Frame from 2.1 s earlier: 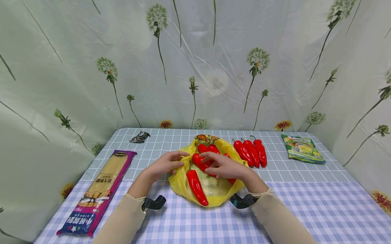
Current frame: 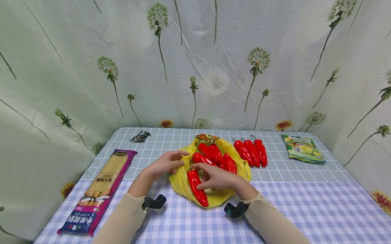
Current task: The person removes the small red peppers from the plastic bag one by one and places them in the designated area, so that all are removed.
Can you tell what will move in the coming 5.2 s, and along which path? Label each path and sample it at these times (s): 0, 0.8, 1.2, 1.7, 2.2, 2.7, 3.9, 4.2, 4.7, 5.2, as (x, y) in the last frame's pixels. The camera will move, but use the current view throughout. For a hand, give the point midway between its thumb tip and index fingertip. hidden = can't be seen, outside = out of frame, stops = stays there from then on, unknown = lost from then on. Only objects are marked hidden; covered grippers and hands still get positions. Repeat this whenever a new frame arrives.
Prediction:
small red pepper: (197, 188) (200, 184) (205, 174) (213, 167) (225, 154) (236, 147) (258, 141) (265, 146) (270, 148) (272, 152)
right hand: (190, 180) (193, 172) (199, 159) (209, 148) (222, 143) (234, 137) (259, 127) (268, 132) (272, 139) (273, 144)

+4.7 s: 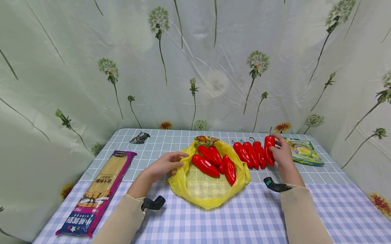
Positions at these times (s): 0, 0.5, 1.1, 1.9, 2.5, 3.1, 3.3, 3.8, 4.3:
right hand: (271, 140) (272, 146) (270, 148) (272, 141) (262, 136) (239, 137) (233, 138) (221, 145) (216, 151)

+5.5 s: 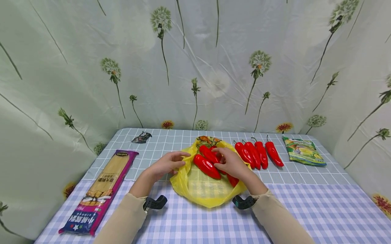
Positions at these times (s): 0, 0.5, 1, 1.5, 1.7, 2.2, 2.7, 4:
small red pepper: (209, 155) (211, 155) (216, 152) (221, 147) (222, 147) (221, 145) (227, 145) (248, 148)
right hand: (211, 159) (214, 157) (220, 154) (227, 149) (228, 149) (227, 149) (233, 148) (249, 158)

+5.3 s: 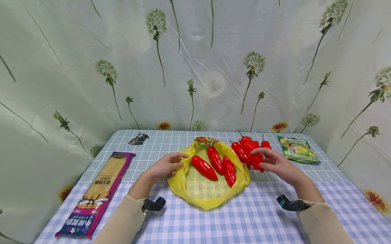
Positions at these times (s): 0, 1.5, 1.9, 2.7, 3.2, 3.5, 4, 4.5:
small red pepper: (252, 152) (260, 166) (260, 182) (267, 185) (263, 186) (264, 191) (260, 190) (260, 187)
right hand: (253, 160) (262, 164) (253, 172) (255, 172) (254, 171) (254, 176) (254, 175) (252, 165)

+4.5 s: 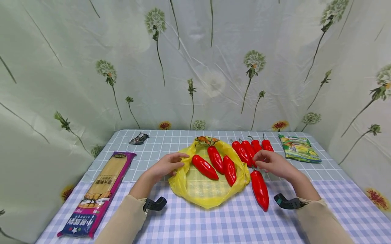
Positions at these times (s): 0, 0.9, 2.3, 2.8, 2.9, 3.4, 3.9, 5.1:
small red pepper: (205, 167) (205, 167) (204, 168) (204, 169) (204, 169) (205, 176) (208, 180) (221, 164)
right hand: (253, 164) (232, 152) (197, 167) (198, 170) (198, 171) (199, 174) (200, 176) (213, 159)

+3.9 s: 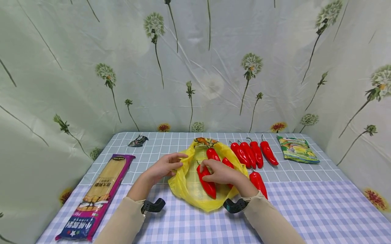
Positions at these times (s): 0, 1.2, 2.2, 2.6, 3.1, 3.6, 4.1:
small red pepper: (207, 181) (220, 165) (247, 158) (257, 161) (265, 167) (267, 173) (269, 178)
right hand: (199, 177) (212, 160) (239, 153) (247, 154) (254, 157) (258, 161) (259, 164)

